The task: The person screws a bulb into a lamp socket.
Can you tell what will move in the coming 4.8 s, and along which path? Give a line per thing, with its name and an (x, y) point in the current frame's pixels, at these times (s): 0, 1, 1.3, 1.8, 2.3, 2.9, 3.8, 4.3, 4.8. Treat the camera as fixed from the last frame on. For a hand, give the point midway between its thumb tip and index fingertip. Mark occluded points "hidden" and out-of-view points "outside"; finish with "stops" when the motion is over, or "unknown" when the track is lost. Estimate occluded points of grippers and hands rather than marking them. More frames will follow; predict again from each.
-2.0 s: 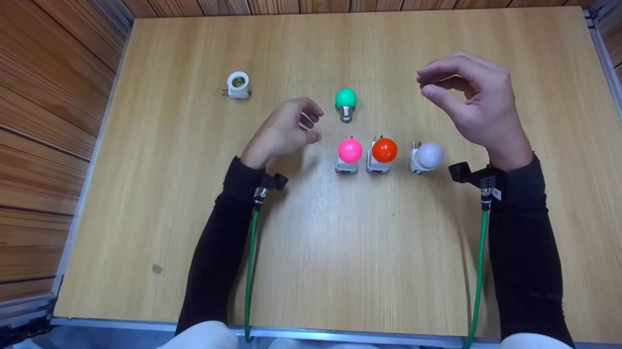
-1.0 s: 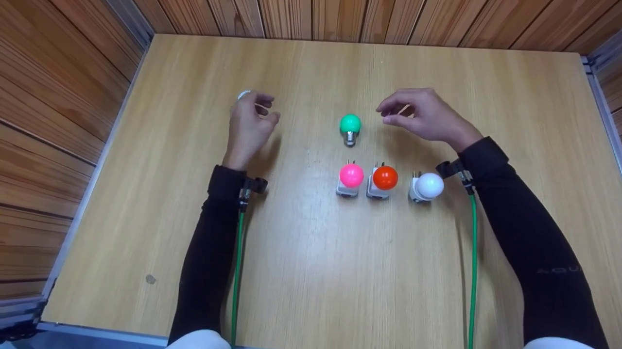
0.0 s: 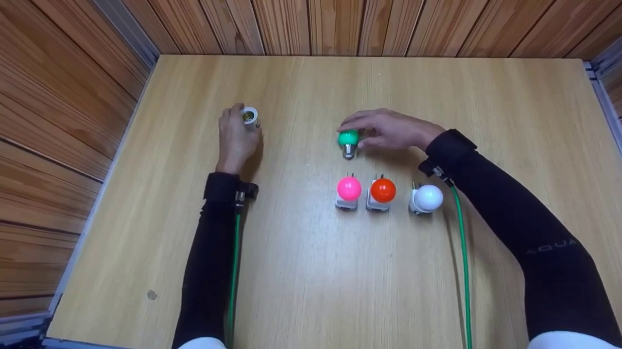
green light bulb: (348, 142) (372, 128) (388, 129) (415, 135) (417, 132) (412, 125) (420, 119) (401, 130) (391, 134)
white plug-in lamp socket: (250, 118) (271, 120) (294, 122) (314, 126) (318, 130) (324, 131) (330, 139) (334, 137) (343, 137)
left hand: (256, 117) (277, 116) (299, 117) (322, 124) (328, 127) (335, 131) (344, 138) (343, 137) (348, 137)
right hand: (354, 141) (376, 127) (392, 128) (420, 134) (424, 132) (419, 127) (426, 120) (407, 133) (396, 138)

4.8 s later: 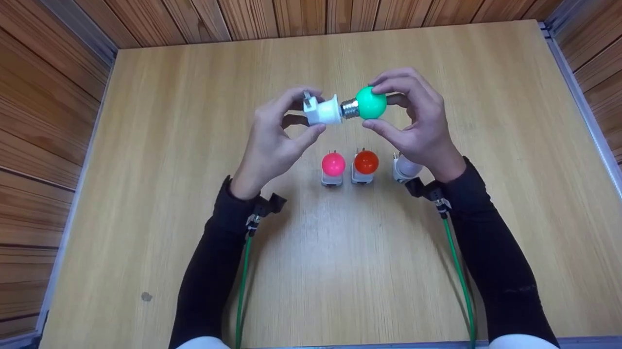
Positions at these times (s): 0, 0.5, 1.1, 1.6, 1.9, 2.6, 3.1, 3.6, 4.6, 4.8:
green light bulb: (368, 104) (361, 109) (363, 109) (363, 110) (363, 111) (363, 116) stops
right hand: (373, 107) (366, 112) (367, 112) (366, 113) (367, 115) (370, 117) (367, 120) stops

